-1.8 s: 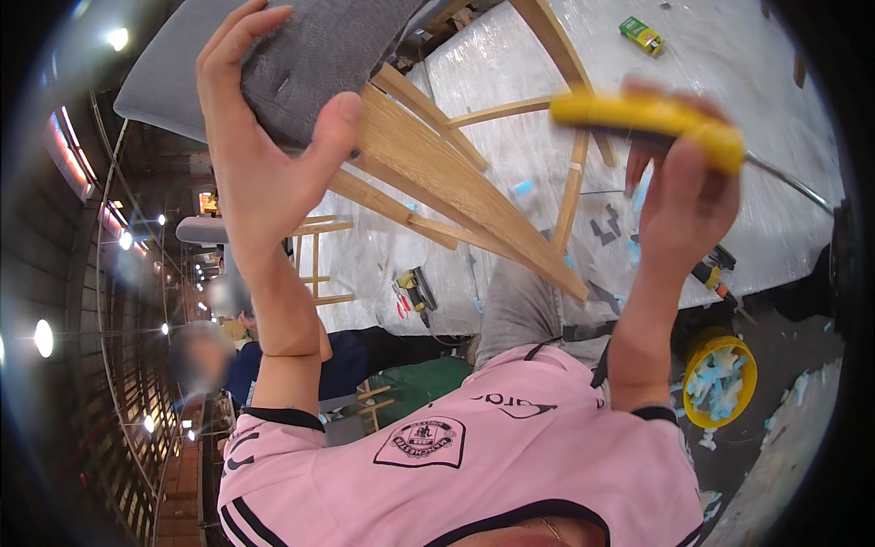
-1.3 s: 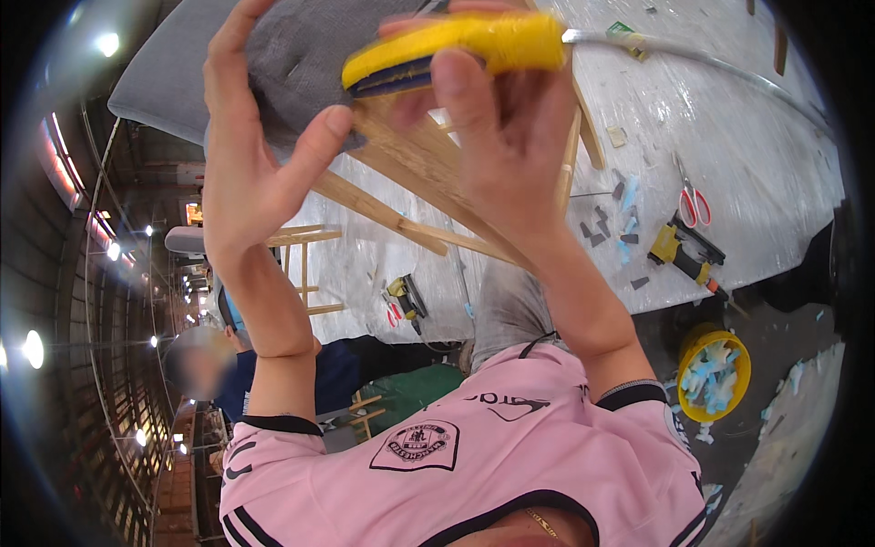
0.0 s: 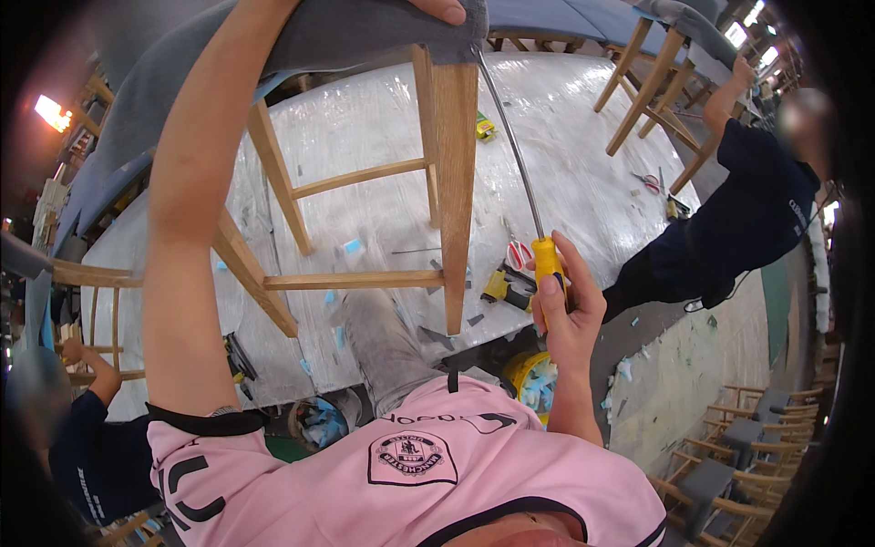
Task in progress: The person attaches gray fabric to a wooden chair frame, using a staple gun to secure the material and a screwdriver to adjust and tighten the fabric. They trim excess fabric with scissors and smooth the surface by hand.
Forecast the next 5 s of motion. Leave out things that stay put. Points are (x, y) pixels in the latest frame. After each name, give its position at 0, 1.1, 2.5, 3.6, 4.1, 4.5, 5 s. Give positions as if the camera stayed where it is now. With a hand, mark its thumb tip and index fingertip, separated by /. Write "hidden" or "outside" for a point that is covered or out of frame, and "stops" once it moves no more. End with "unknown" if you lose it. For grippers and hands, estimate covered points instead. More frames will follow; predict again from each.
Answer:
wooden chair with gray upholstery: (321, 75) (340, 76) (319, 95) (337, 80) (332, 75) (336, 69) (342, 63)
long yellow-handled screwdriver: (541, 238) (518, 229) (536, 251) (506, 210) (534, 254) (529, 245) (520, 241)
left hand: (457, 21)/outside (469, 30)/outside (452, 32)/outside (474, 59)/outside (484, 49)/(472, 2) (507, 35)/(478, 26) (503, 34)/(479, 24)
right hand: (542, 278)/(550, 237) (520, 253)/(525, 220) (542, 272)/(541, 239) (509, 233)/(513, 206) (524, 292)/(537, 255) (527, 280)/(535, 242) (516, 272)/(528, 235)

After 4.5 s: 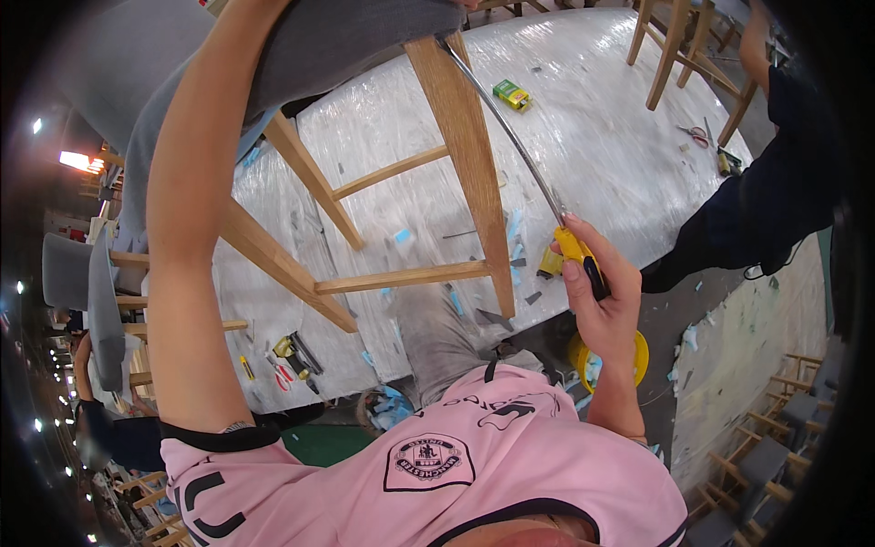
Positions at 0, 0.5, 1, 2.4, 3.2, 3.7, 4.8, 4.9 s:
wooden chair with gray upholstery: (314, 82) (318, 75) (329, 69) (359, 96) (349, 85) (367, 84) (389, 68) (391, 64)
long yellow-handled screwdriver: (562, 227) (552, 223) (537, 181) (530, 202) (538, 202) (523, 187) (489, 222) (488, 215)
left hand: outside (477, 0)/outside (450, 44)/(456, 10) (456, 74)/(467, 8) (470, 55)/(458, 4) (442, 76)/(471, 18) (442, 61)/(454, 12) (443, 61)/(458, 13)
right hand: (564, 265)/(569, 223) (551, 258)/(560, 216) (540, 207)/(543, 173) (530, 223)/(533, 193) (544, 228)/(545, 194) (528, 213)/(529, 180) (489, 242)/(498, 213) (485, 239)/(495, 207)

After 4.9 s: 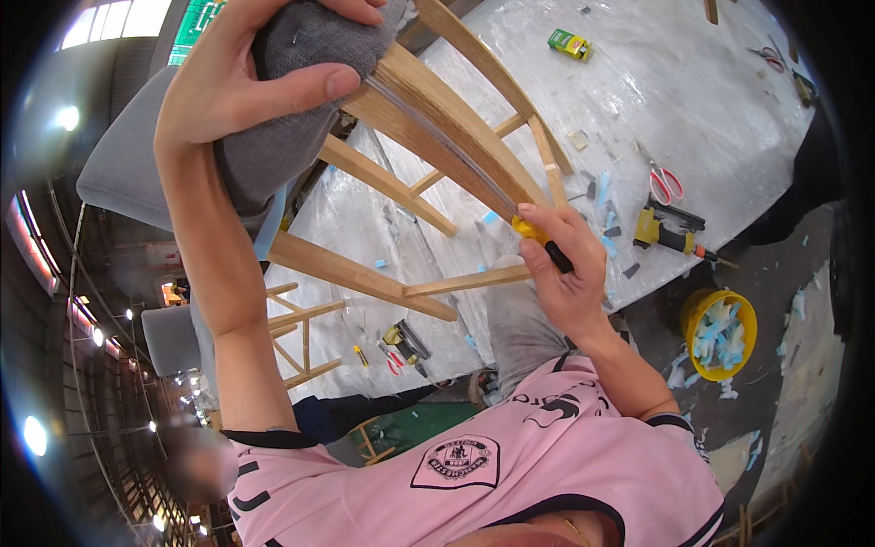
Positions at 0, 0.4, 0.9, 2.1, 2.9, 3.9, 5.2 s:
wooden chair with gray upholstery: (308, 130) (312, 136) (312, 143) (339, 114) (359, 148) (416, 143) (323, 83)
long yellow-handled screwdriver: (518, 219) (590, 223) (566, 203) (510, 235) (600, 61) (645, 135) outside
left hand: (356, 99)/(358, 29) (351, 99)/(367, 33) (326, 120)/(367, 55) (307, 101)/(340, 37) (45, 159)/(141, 158) (368, 426)/(397, 269) (240, 19)/(258, 29)
right hand: (521, 245)/(522, 209) (603, 239)/(582, 216) (588, 204)/(556, 193) (518, 254)/(492, 218) (644, 45)/(629, 24) (663, 135)/(624, 111) (246, 1)/outside

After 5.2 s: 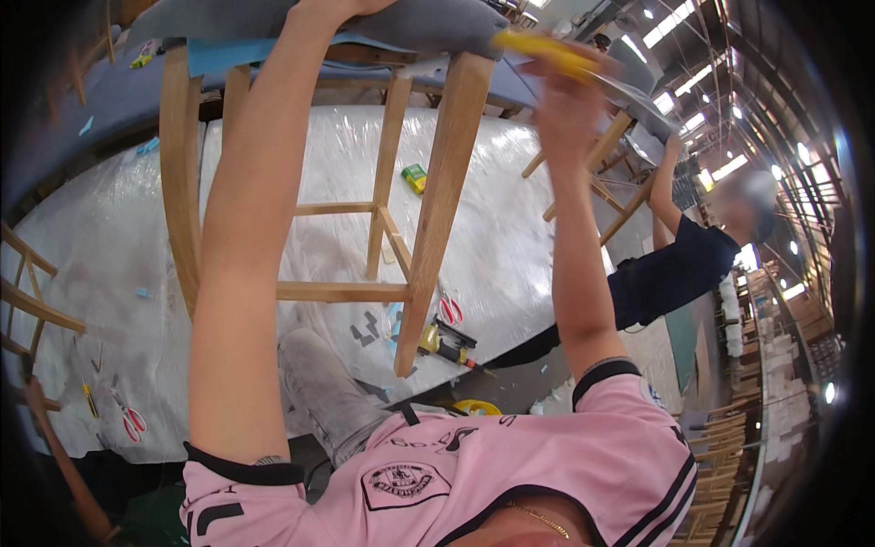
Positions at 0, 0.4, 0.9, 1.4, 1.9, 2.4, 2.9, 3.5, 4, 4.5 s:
wooden chair with gray upholstery: (335, 68) (327, 64) (331, 60) (332, 73) (344, 89) (321, 63) (232, 74) (240, 134) (317, 104) (364, 133)
long yellow-handled screwdriver: (581, 66) (575, 46) (596, 95) (582, 79) (536, 210) (518, 189) (432, 41) (441, 144) (364, 337) (360, 343)
right hand: (549, 48)/(563, 37) (538, 30)/(550, 22) (543, 65)/(565, 63) (537, 66)/(537, 65) (527, 210)/(497, 200) (482, 198)/(457, 181) (433, 36)/(420, 39) (447, 138)/(431, 138) (355, 329)/(358, 332) (288, 209)/(290, 158)

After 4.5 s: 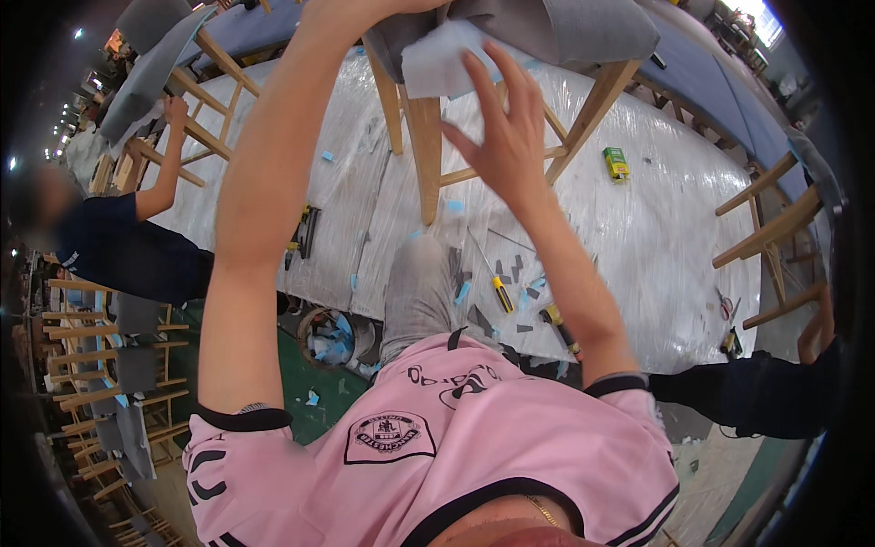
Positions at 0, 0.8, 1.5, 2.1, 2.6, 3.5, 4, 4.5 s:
wooden chair with gray upholstery: (492, 48) (492, 48) (478, 53) (464, 65) (463, 53) stops
red and white handled scissors: (589, 286) (589, 286) (589, 286) (594, 275) (589, 260) (433, 178) (499, 152) (540, 243)
white padding scrap: (440, 62) (590, 328) hidden hidden hidden hidden hidden hidden
gray fabric offcut: hidden hidden hidden hidden hidden (418, 111) (476, 110) (460, 260)
left hand: outside (399, 133)/(420, 115) (420, 105)/(412, 104) (378, 104)/(371, 108) (399, 116)/(397, 130) (422, 124)/(415, 141) (487, 141)/(483, 143) (454, 250)/(455, 230)
right hand: (453, 114)/(457, 71) (584, 327)/(593, 321) (530, 280)/(543, 278) (586, 284)/(595, 283) (582, 275)/(590, 263) (422, 169)/(428, 153) (480, 141)/(524, 147) (527, 238)/(539, 235)

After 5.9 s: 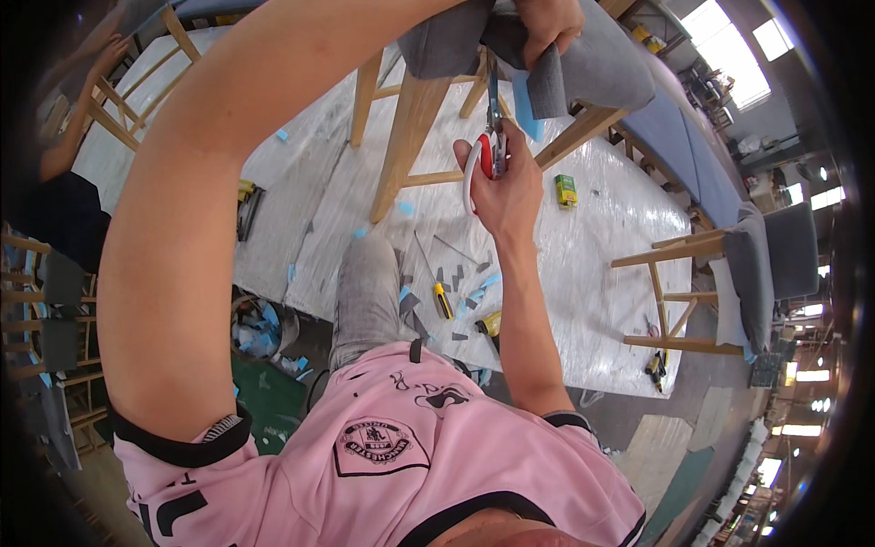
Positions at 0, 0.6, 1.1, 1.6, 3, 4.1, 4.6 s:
red and white handled scissors: (488, 141) (496, 117) (497, 176) (469, 282) (469, 282) (469, 282) hidden
light blue padding scrap: (526, 107) (526, 107) (503, 118) hidden hidden hidden hidden
left hand: (515, 63)/(525, 58) (516, 57)/(528, 53) (566, 84)/(583, 65) (499, 117)/(479, 123) (495, 124)/(491, 115) (499, 138)/(480, 115) (505, 133)/(514, 153)
right hand: (453, 145)/(500, 127) (472, 122)/(512, 106) (470, 176)/(487, 160) (491, 237)/(494, 234) (477, 101)/(477, 92) (504, 105)/(479, 101) (480, 93)/(452, 87)

